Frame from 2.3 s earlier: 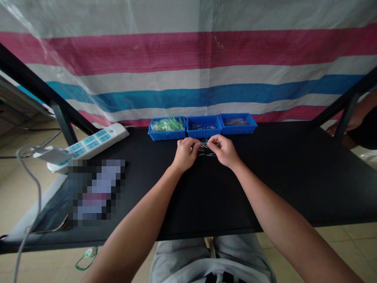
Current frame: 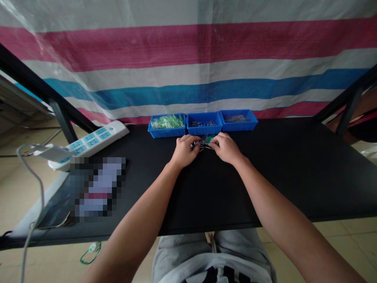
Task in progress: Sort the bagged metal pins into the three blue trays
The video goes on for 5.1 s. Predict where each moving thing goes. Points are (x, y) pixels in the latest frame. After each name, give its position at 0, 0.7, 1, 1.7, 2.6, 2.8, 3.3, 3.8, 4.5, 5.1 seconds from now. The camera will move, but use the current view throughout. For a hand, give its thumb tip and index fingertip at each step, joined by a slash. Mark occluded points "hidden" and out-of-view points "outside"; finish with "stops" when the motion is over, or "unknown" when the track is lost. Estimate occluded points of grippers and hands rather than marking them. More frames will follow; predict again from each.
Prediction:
left hand: (198, 144)/(201, 141) (203, 140)/(205, 133) (202, 138)/(199, 138) (203, 140)/(201, 139) (198, 142)/(197, 136) (195, 141)/(194, 136) (192, 142)/(195, 139) (194, 144)/(198, 142) (202, 142)/(200, 150) (199, 142)/(200, 143)
right hand: (209, 144)/(211, 146) (208, 139)/(207, 144) (199, 147)/(203, 151) (204, 144)/(207, 146) (212, 138)/(214, 141) (214, 138)/(215, 123) (215, 140)/(214, 140) (209, 149)/(209, 151) (204, 145)/(203, 147) (205, 142)/(207, 150)

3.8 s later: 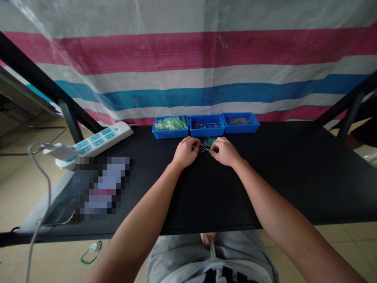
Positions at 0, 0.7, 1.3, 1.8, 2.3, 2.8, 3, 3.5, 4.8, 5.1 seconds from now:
left hand: (197, 146)/(201, 143) (205, 144)/(203, 152) (202, 143)/(203, 145) (201, 141)/(199, 148) (200, 140)/(199, 146) (199, 139)/(199, 146) (193, 141)/(195, 140) (193, 142)/(195, 141) (194, 132)/(195, 133) (195, 143)/(196, 144)
right hand: (211, 151)/(211, 152) (207, 147)/(206, 148) (207, 144)/(210, 152) (207, 147)/(208, 147) (213, 143)/(217, 148) (219, 140)/(216, 129) (218, 137)/(218, 134) (217, 142)/(214, 141) stops

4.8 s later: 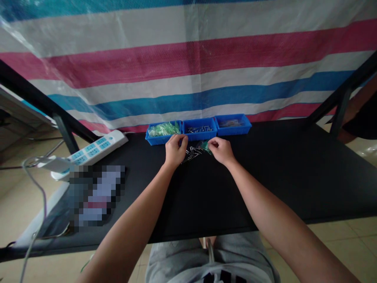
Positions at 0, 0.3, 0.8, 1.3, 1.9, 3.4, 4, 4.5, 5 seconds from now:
left hand: (186, 137)/(188, 138) (188, 147)/(190, 148) (186, 149)/(190, 148) (190, 149)/(193, 144) (198, 154)/(198, 142) (199, 149)/(197, 147) (193, 139)/(189, 145) (190, 120)/(189, 124) (184, 146)/(187, 144)
right hand: (210, 145)/(207, 146) (210, 145)/(209, 146) (196, 157)/(195, 157) (201, 153)/(200, 153) (200, 151)/(199, 149) (201, 145)/(203, 153) (206, 140)/(210, 152) (206, 141)/(212, 152) (202, 151)/(202, 153)

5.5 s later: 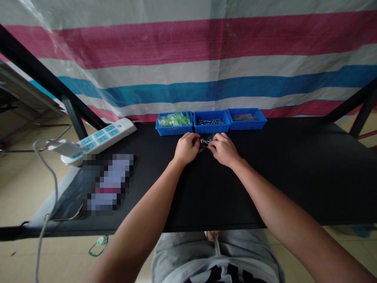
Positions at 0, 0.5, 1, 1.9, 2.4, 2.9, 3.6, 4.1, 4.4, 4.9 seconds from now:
bunch of metal pins: (204, 144) (210, 140) (211, 141) (211, 142) (211, 140) (211, 140) (205, 142) stops
left hand: (197, 140)/(200, 137) (210, 139)/(211, 143) (210, 143)/(207, 144) (209, 140)/(209, 140) (204, 134)/(200, 145) (206, 113)/(202, 114) (196, 141)/(200, 137) (200, 142)/(204, 139) (205, 138)/(205, 142) (203, 135)/(202, 144)
right hand: (209, 146)/(208, 148) (211, 141)/(208, 144) (213, 138)/(214, 142) (218, 134)/(219, 147) (222, 130)/(223, 146) (222, 130)/(225, 144) (212, 144)/(212, 147) (214, 144)/(213, 146) (214, 142)/(213, 145) (212, 141)/(211, 143)

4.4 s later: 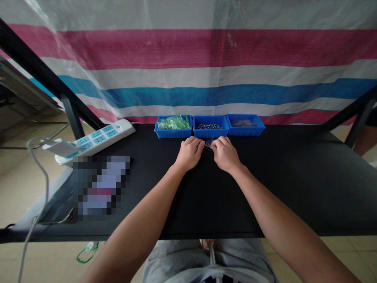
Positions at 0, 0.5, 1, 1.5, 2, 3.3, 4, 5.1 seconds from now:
left hand: (203, 143)/(204, 146) (201, 140)/(201, 149) (204, 144)/(205, 146) (203, 127)/(205, 123) (204, 119)/(205, 118) (196, 146)/(202, 142) (205, 146)/(206, 146) (208, 150)/(209, 147)
right hand: (213, 147)/(211, 150) (210, 146)/(209, 148) (213, 143)/(214, 152) (222, 135)/(222, 149) (221, 136)/(223, 149) (211, 150)/(210, 152) (211, 149)/(211, 149) (211, 146)/(212, 153)

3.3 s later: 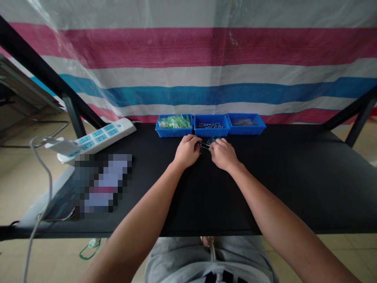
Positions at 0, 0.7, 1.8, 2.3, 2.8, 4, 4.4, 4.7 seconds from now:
left hand: (197, 145)/(202, 141) (206, 145)/(207, 145) (209, 149)/(210, 146) (208, 145)/(209, 145) (207, 116)/(207, 115) (194, 150)/(201, 143) (196, 160)/(192, 152) (198, 154)/(196, 154)
right hand: (212, 148)/(211, 151) (211, 148)/(212, 148) (212, 145)/(213, 151) (215, 140)/(218, 151) (215, 139)/(222, 150) (212, 148)/(208, 144) (208, 149)/(206, 147) (207, 150)/(207, 150)

